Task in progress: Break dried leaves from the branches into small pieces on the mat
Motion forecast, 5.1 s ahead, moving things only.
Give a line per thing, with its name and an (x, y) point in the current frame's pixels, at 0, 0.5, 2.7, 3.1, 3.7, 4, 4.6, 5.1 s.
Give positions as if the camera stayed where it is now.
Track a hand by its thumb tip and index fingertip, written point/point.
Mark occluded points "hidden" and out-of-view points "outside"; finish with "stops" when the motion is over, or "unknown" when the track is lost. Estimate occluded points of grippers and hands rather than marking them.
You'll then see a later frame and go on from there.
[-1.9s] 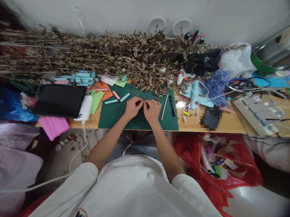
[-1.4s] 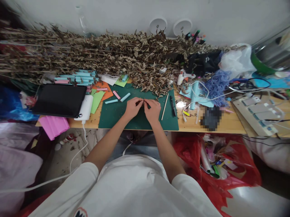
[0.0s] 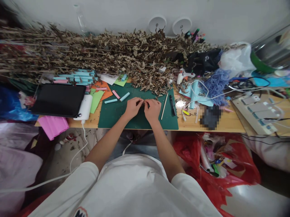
small bunch of dried brown leaves: hidden hidden (139, 79) (130, 78) (135, 99) (136, 99) (136, 101) (140, 100)
left hand: (143, 101)/(145, 103) (143, 103)/(144, 102) (146, 75)/(143, 75) (137, 75)/(136, 76) (140, 101)/(139, 99) (142, 102)/(141, 96) (139, 100)/(138, 98) (142, 104)/(145, 97)

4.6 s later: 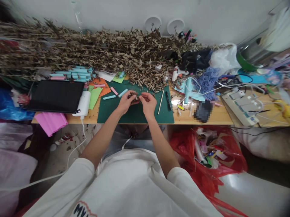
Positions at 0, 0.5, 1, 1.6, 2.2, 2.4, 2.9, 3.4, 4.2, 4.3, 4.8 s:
left hand: (137, 95)/(136, 94) (139, 100)/(142, 93) (138, 102)/(142, 94) (139, 99)/(143, 93) (140, 93)/(140, 91) (140, 94)/(140, 92) (141, 95)/(139, 93) (142, 98)/(141, 97) (141, 98)/(140, 96) (140, 98)/(140, 96) (140, 100)/(140, 99)

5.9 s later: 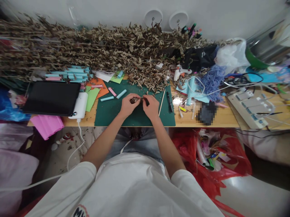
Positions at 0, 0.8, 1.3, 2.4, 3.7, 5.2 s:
right hand: (144, 99)/(142, 97) (142, 102)/(140, 102) (144, 100)/(141, 99) (145, 100)/(142, 100) stops

